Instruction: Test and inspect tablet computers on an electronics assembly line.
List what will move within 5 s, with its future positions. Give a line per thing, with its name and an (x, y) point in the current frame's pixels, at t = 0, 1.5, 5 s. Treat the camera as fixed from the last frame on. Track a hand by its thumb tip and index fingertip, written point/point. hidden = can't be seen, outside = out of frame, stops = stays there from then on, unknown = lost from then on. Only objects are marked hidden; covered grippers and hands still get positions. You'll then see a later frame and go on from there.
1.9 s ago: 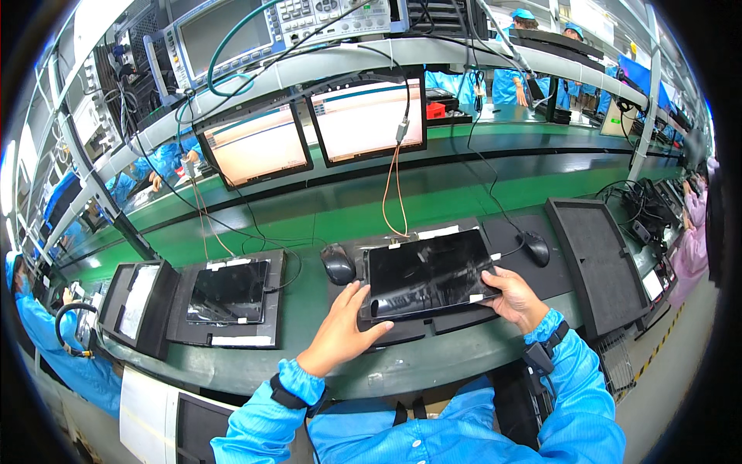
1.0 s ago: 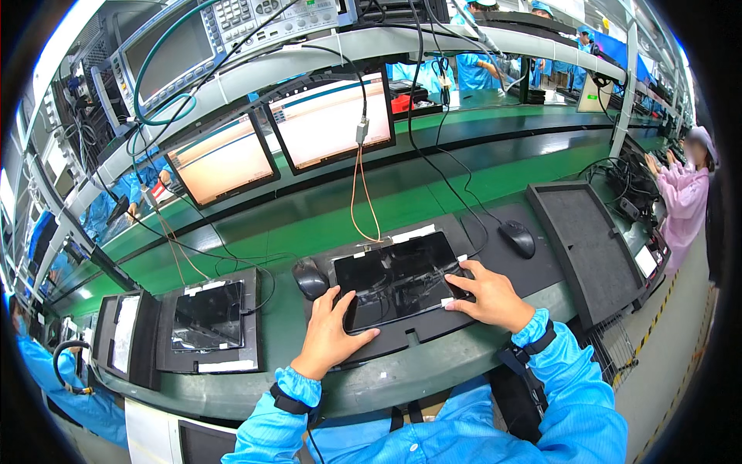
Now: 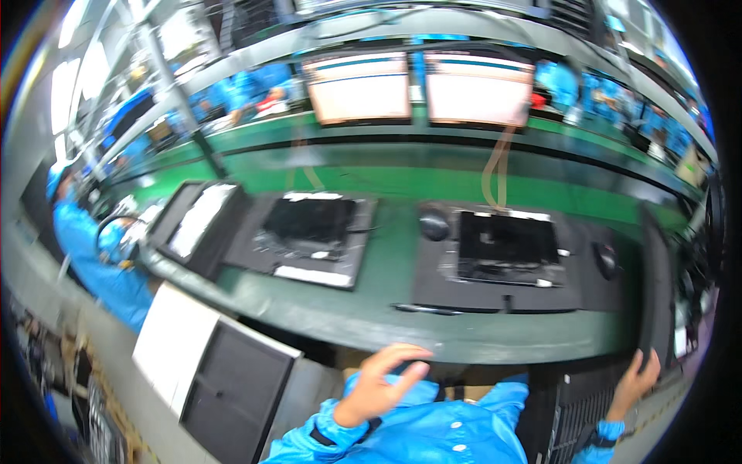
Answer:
left hand: (420, 377)/(423, 361) (355, 382)/(372, 367) unknown
right hand: (641, 355)/(650, 350) (618, 441)/(627, 443) (662, 373)/(658, 370)

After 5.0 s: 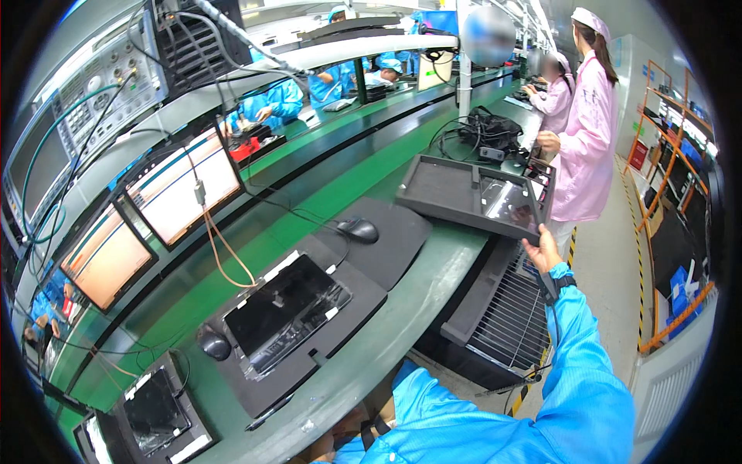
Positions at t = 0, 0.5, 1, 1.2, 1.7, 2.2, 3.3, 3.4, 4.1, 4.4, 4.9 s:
black foam tray: (475, 197) (449, 195) stops
glossy black tablet: (508, 202) (480, 205) stops
right hand: (540, 222)/(533, 224) (490, 228)/(492, 240) (421, 406)/(420, 406) outside/(332, 458) (239, 431)/(229, 405) (206, 299)/(225, 307) (203, 335)/(225, 348) (208, 336)/(230, 347) (282, 420)/(271, 408) (256, 397)/(259, 337) (422, 325)/(402, 326)

